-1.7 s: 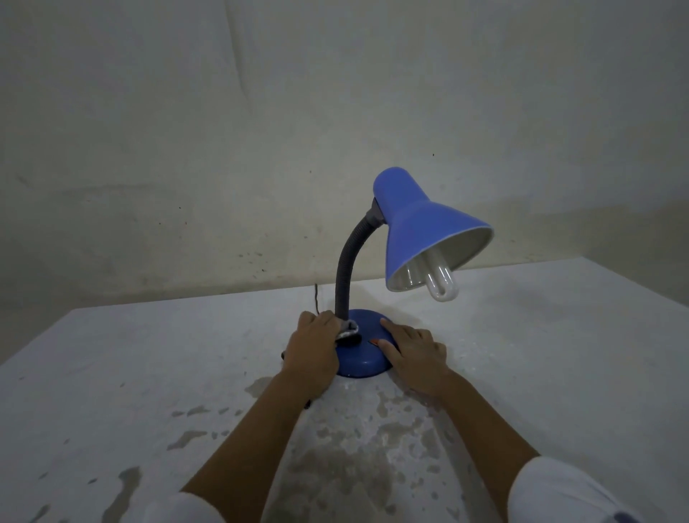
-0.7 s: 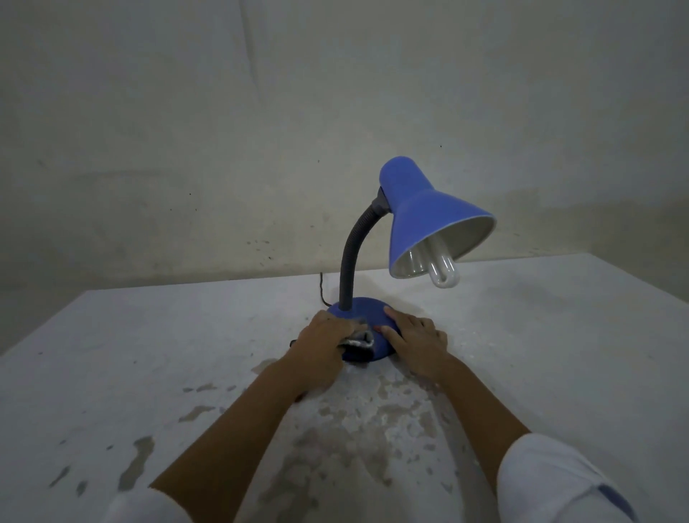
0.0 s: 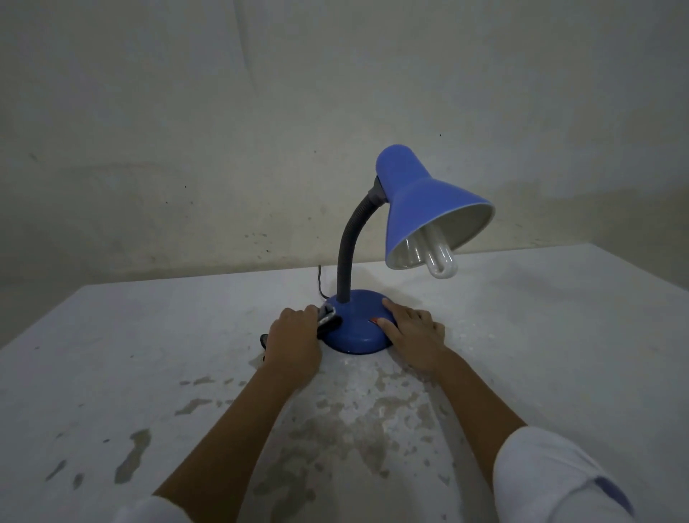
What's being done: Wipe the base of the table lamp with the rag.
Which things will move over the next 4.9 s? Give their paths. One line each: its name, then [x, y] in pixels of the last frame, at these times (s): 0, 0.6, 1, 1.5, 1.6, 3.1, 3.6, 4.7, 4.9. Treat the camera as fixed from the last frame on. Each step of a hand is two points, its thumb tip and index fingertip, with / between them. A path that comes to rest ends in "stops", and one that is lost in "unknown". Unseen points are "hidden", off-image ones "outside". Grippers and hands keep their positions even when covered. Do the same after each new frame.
grey rag with black trim: [325, 320] [362, 357] [370, 370] [418, 391] [429, 378] [399, 358] [424, 343] [367, 283] [365, 291]
left hand: [311, 328]/[314, 317] [353, 357]/[357, 353] [374, 345]/[356, 329] [329, 315]/[368, 338] [320, 319]/[341, 331] [319, 328]/[339, 326] stops
right hand: [380, 317]/[384, 296] [385, 319]/[385, 309] [398, 322]/[385, 330] [392, 376]/[394, 341] [397, 365]/[404, 340] [407, 367]/[387, 347] [430, 345]/[409, 331] [376, 280]/[360, 273] [370, 291]/[353, 283]

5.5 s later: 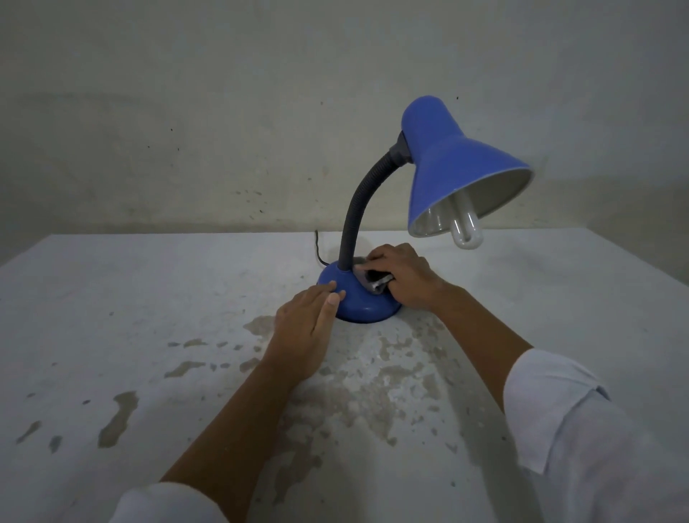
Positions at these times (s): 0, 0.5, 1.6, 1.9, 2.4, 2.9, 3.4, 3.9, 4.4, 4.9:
grey rag with black trim: [374, 278] [368, 286] [394, 268] [375, 267] [405, 297] [395, 289] [404, 301] [384, 310] [376, 304] [386, 299]
right hand: [394, 276]/[361, 264] [378, 284]/[350, 275] [402, 263]/[386, 251] [372, 262]/[354, 265] [417, 298]/[390, 285] [395, 296]/[387, 293] [399, 293]/[392, 281] [388, 304]/[367, 277] [381, 297]/[361, 271] [390, 291]/[372, 274]

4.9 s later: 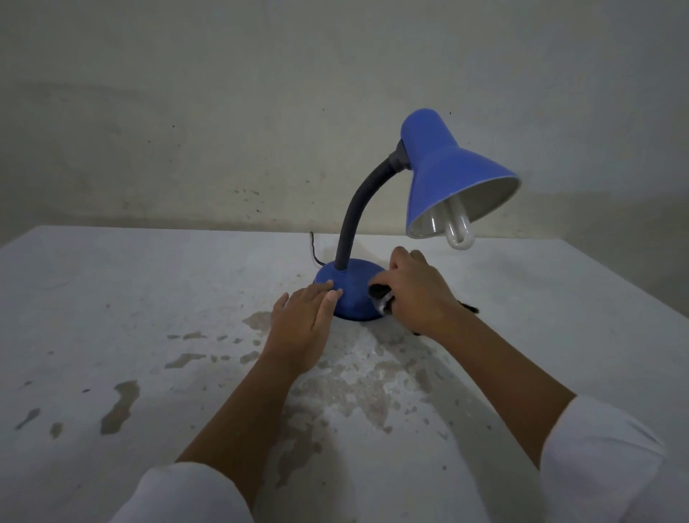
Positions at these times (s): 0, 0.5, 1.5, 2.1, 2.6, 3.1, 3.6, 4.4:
grey rag with black trim: [382, 299] [389, 300] [379, 298] [399, 293] [387, 321] [374, 310] [372, 309] [354, 291]
right hand: [387, 291]/[370, 275] [389, 295]/[368, 284] [368, 297]/[368, 284] [408, 291]/[390, 267] [391, 338]/[378, 306] [378, 305]/[371, 284] [375, 308]/[368, 300] [352, 283]/[336, 277]

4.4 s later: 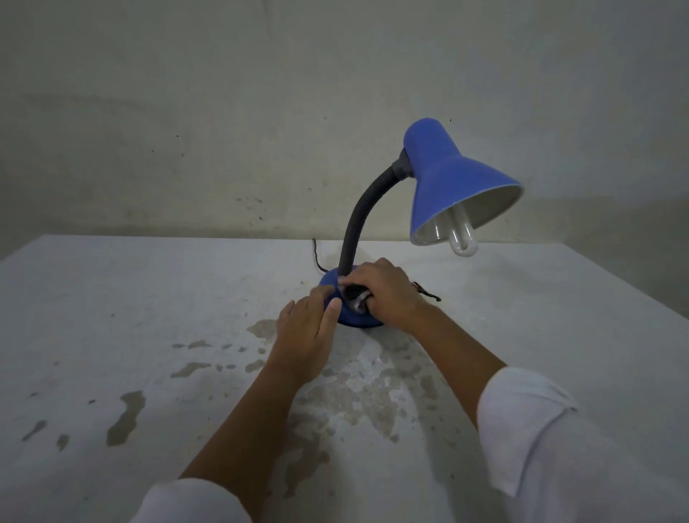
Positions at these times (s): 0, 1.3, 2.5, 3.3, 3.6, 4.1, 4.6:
grey rag with black trim: [358, 298] [378, 307] [380, 323] [355, 342] [333, 325] [259, 343] [253, 354]
left hand: [333, 299]/[336, 291] [336, 299]/[344, 293] [335, 297]/[346, 297] [293, 303]/[338, 312] [300, 321]/[321, 338] [230, 337]/[238, 347] [224, 331]/[212, 325]
right hand: [356, 289]/[340, 283] [384, 305]/[367, 284] [387, 324]/[384, 290] [358, 325]/[352, 312] [344, 313]/[356, 291] [296, 331]/[308, 333] [289, 352]/[303, 353]

